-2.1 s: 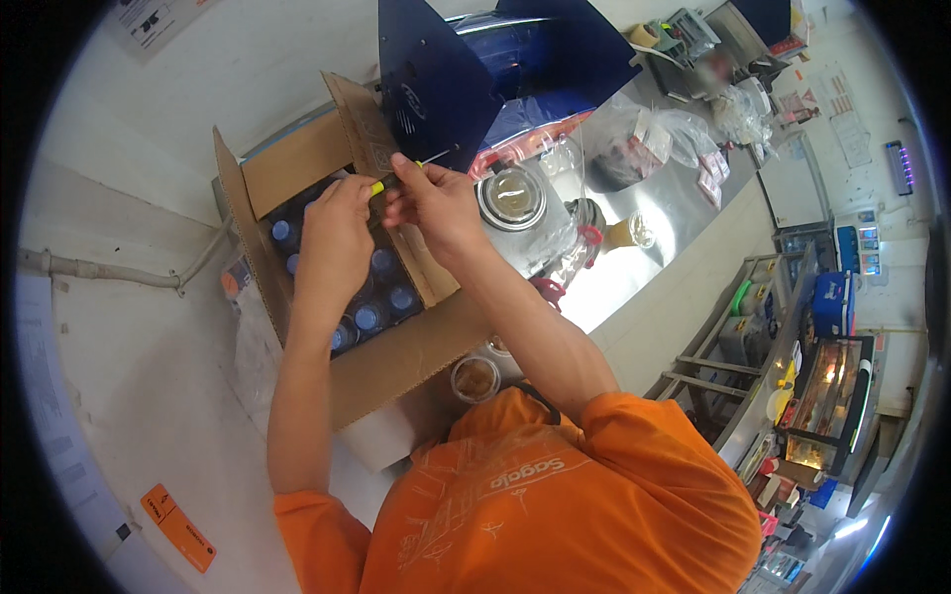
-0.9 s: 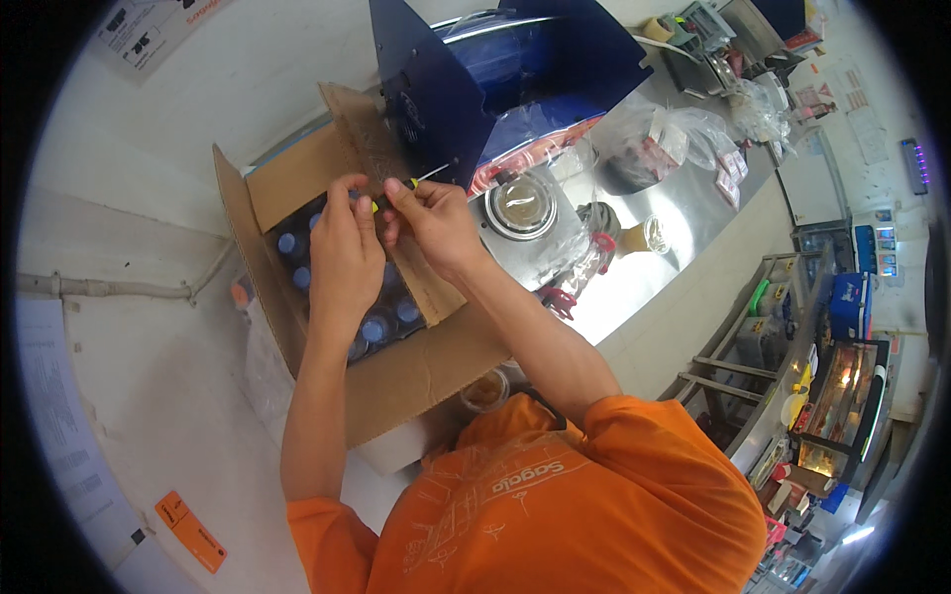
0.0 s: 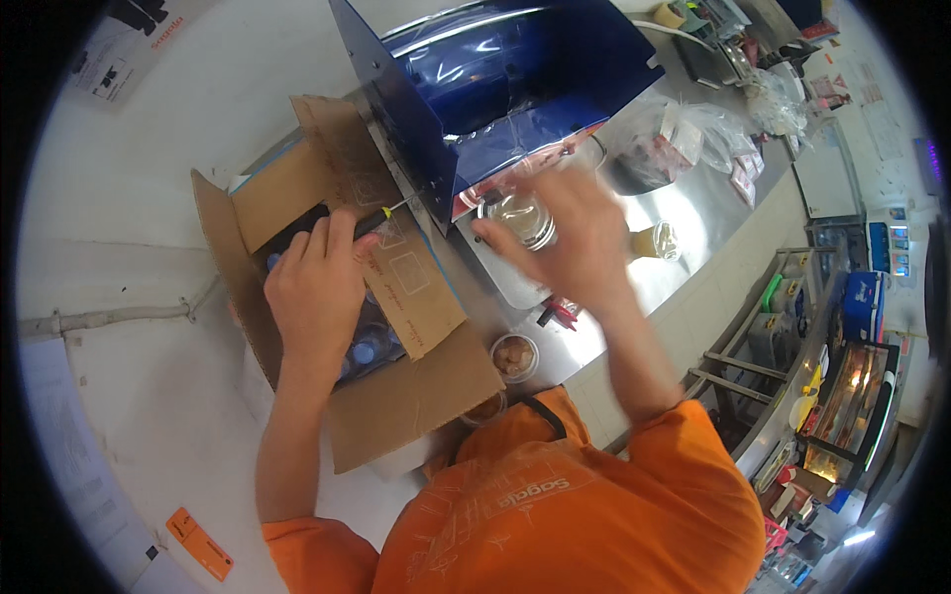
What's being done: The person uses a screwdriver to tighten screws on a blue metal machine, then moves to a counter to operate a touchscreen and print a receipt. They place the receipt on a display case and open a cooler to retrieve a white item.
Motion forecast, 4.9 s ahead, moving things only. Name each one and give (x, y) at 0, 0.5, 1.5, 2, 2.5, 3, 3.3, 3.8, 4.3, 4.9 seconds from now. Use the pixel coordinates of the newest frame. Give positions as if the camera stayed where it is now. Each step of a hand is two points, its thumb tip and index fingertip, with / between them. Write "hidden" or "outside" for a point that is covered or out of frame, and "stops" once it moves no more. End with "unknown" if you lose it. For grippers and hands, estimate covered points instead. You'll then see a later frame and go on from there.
black and yellow screwdriver: (379, 217) (379, 243) (382, 229) (384, 235) (385, 234) (398, 225) (398, 220) (386, 236) stops
left hand: (371, 239)/(348, 229) (388, 249)/(369, 255) (379, 230)/(377, 240) (386, 250)/(381, 226) (383, 224)/(391, 248) (397, 246)/(383, 230) (397, 227)/(400, 247) (394, 249)/(396, 220) (365, 258)/(364, 226) (377, 244)/(371, 237)
right hand: (474, 221)/(496, 184) (483, 201)/(474, 144) (479, 196)/(482, 138) stops

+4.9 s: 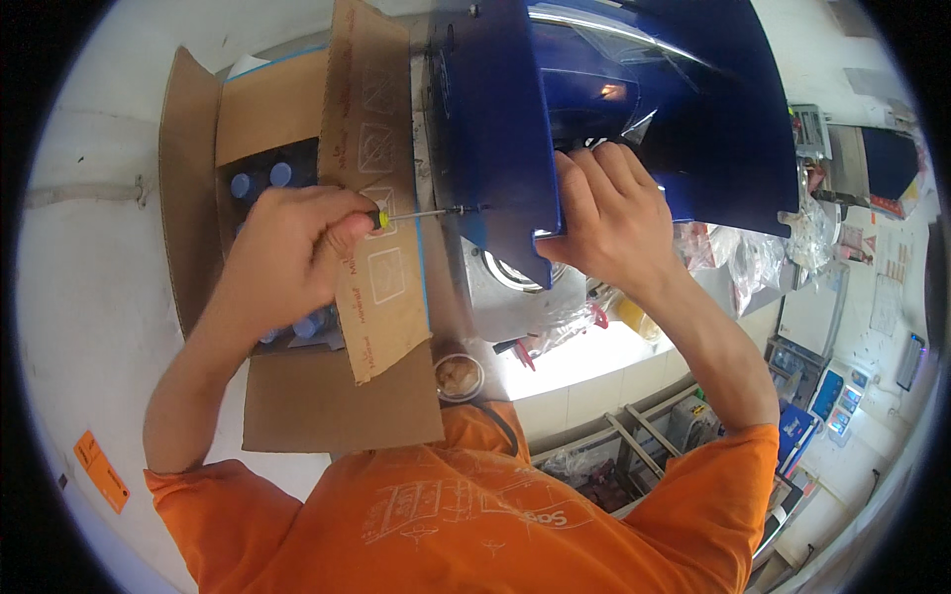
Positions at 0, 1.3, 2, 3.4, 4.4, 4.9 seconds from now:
black and yellow screwdriver: (380, 220) (384, 221) (381, 223) (353, 340) (456, 420) (435, 443)
left hand: (371, 234)/(366, 218) (381, 239)/(362, 211) (373, 242)/(353, 221) (431, 336)/(409, 307) (472, 415)/(467, 408) (450, 438)/(444, 431)
right hand: (518, 235)/(559, 164) (530, 230)/(561, 164) (514, 230)/(562, 166) (644, 406)/(655, 393) (565, 189)/(560, 176) (579, 184)/(577, 174)

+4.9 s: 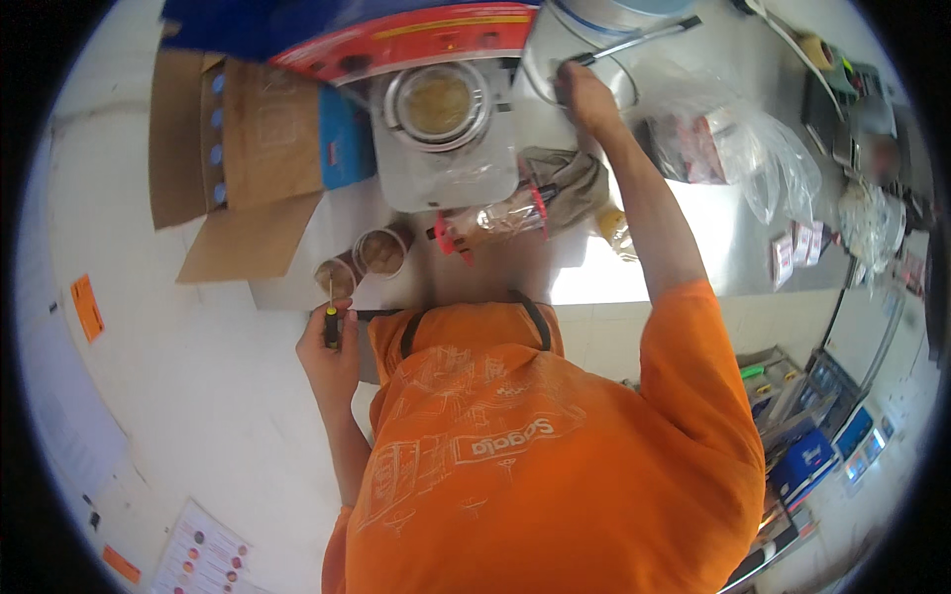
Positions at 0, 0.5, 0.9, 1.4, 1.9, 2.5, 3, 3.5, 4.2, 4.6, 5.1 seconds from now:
black and yellow screwdriver: (331, 315) (335, 312) (309, 316) (348, 313) (249, 405) (265, 251) (261, 277) (241, 287) (332, 222) (377, 194) (173, 252)
gray cloth: (571, 184) (571, 184) (561, 156) (416, 283) (265, 376) (280, 230) (293, 252) (281, 262) (279, 274) stops
cardboard box of water bottles: (256, 156) (256, 156) (256, 156) (256, 156) (256, 156) (256, 156) (256, 156) (256, 156) (256, 156) (256, 156) (238, 117)
left hand: (349, 314)/(345, 305) (347, 312)/(345, 305) (325, 315)/(325, 308) (386, 348)/(373, 315) (273, 406)/(266, 407) (275, 252)/(268, 249) (260, 268)/(263, 271) (244, 282)/(247, 280) (324, 237)/(352, 221) (381, 225)/(373, 187) (209, 238)/(176, 226)
right hand: (565, 81)/(565, 73) (623, 125)/(620, 114) (583, 149)/(601, 140) (438, 339)/(443, 309) (264, 407)/(274, 399) (299, 254)/(303, 237) (304, 235)/(323, 220) (302, 246)/(306, 237) (332, 228)/(336, 217) (371, 172)/(375, 151) (291, 163)/(312, 119)

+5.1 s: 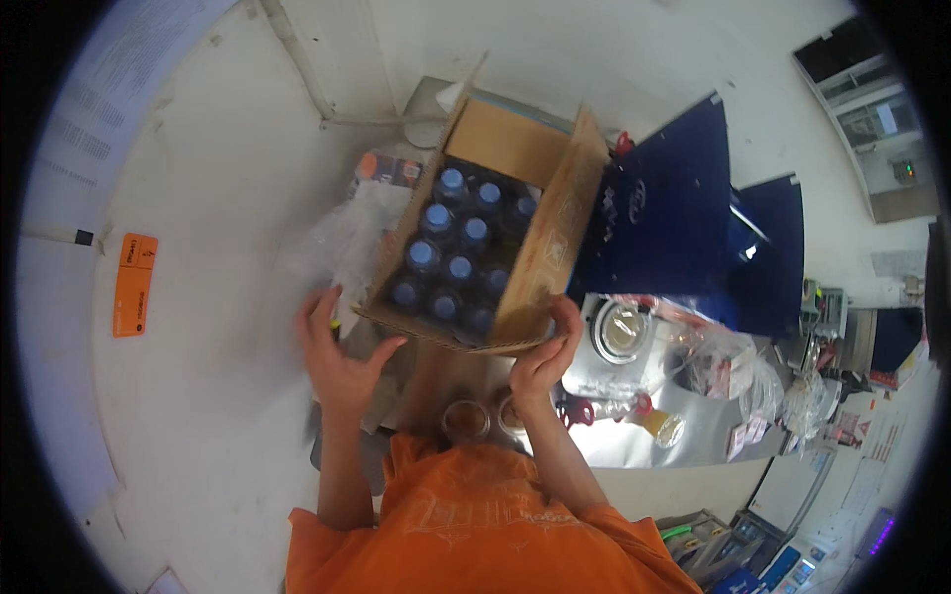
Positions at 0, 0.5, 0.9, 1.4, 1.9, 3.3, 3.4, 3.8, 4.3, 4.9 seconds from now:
black and yellow screwdriver: (336, 322) (421, 279) (416, 256) (411, 230) (502, 287) (572, 271) (572, 267) stops
cardboard box of water bottles: (478, 238) (472, 209) (466, 194) (469, 185) (457, 185) stops
left hand: (406, 341)/(358, 297) (428, 308)/(420, 260) (400, 294)/(394, 248) (384, 262)/(431, 230) (497, 310)/(508, 271) (553, 268)/(560, 262) (554, 260)/(556, 263) (566, 241)/(547, 248) (574, 227)/(553, 232) (560, 221)/(553, 218)
right hand: (554, 334)/(561, 300) (543, 307)/(577, 294) (497, 263)/(561, 246) (511, 258)/(544, 256) (529, 315)/(534, 303) (592, 275)/(575, 271) (588, 270)/(571, 263) (564, 259)/(552, 262) (564, 253)/(550, 249) (561, 244)/(546, 246)

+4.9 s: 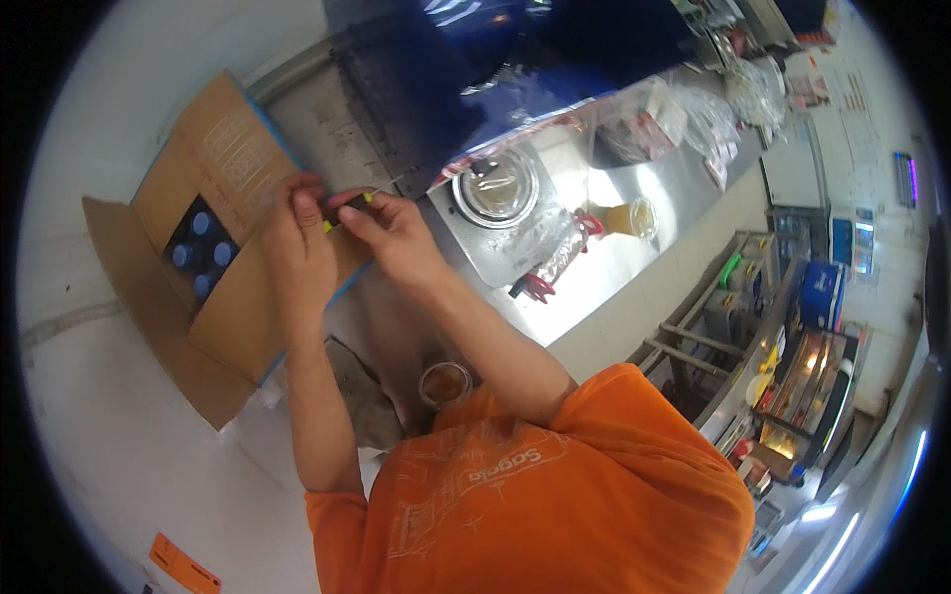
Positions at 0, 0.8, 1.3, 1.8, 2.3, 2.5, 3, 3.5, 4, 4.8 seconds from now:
black and yellow screwdriver: (361, 200) (331, 204) (313, 208) (351, 202) (345, 203) (311, 216) (316, 225) (286, 199) (309, 194) (251, 307)
left hand: (303, 187)/(312, 179) (267, 197)/(286, 185) (248, 194)/(269, 186) (274, 192)/(296, 183) (347, 200)/(335, 200) (312, 221)/(307, 219) (314, 232)/(311, 228) (326, 202)/(320, 216) (337, 185)/(322, 183) (249, 287)/(251, 284)
right hand: (332, 200)/(334, 207) (314, 211)/(316, 206) (302, 212)/(315, 213) (336, 207)/(333, 213) (400, 169)/(378, 160) (398, 167)/(388, 157) (399, 168)/(389, 156) (369, 164)/(368, 166) (572, 299)/(571, 297) (612, 275)/(616, 270)

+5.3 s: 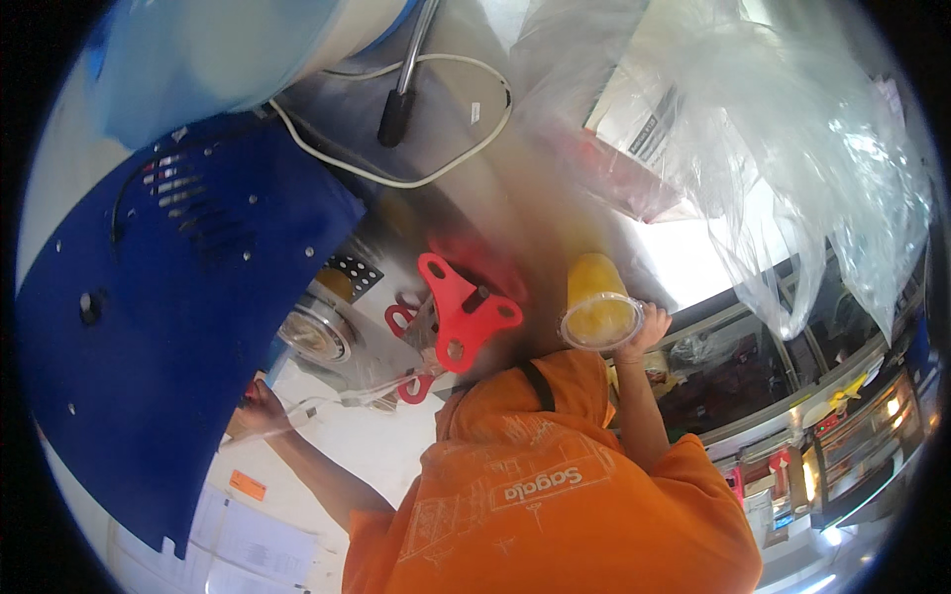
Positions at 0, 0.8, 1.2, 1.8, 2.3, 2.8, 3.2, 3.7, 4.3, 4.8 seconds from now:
black and yellow screwdriver: (247, 401) (219, 318) (215, 315) hidden hidden hidden (242, 349) (232, 321) stops
left hand: (225, 389)/(228, 373) (225, 328)/(232, 305) (217, 319)/(246, 314) (235, 298)/(250, 286) (226, 347)/(229, 343) (241, 336)/(240, 325) (239, 338)/(234, 326) (239, 323)/(226, 316) (237, 326)/(225, 323) (242, 331)/(234, 321)
right hand: (613, 307)/(630, 306) (655, 296)/(662, 292) (597, 326)/(602, 326) (586, 319)/(591, 320) (602, 312)/(604, 314) (618, 291)/(621, 292) (633, 290)/(638, 289) (627, 316)/(635, 314) (631, 315)/(640, 311) (631, 306)/(642, 302)

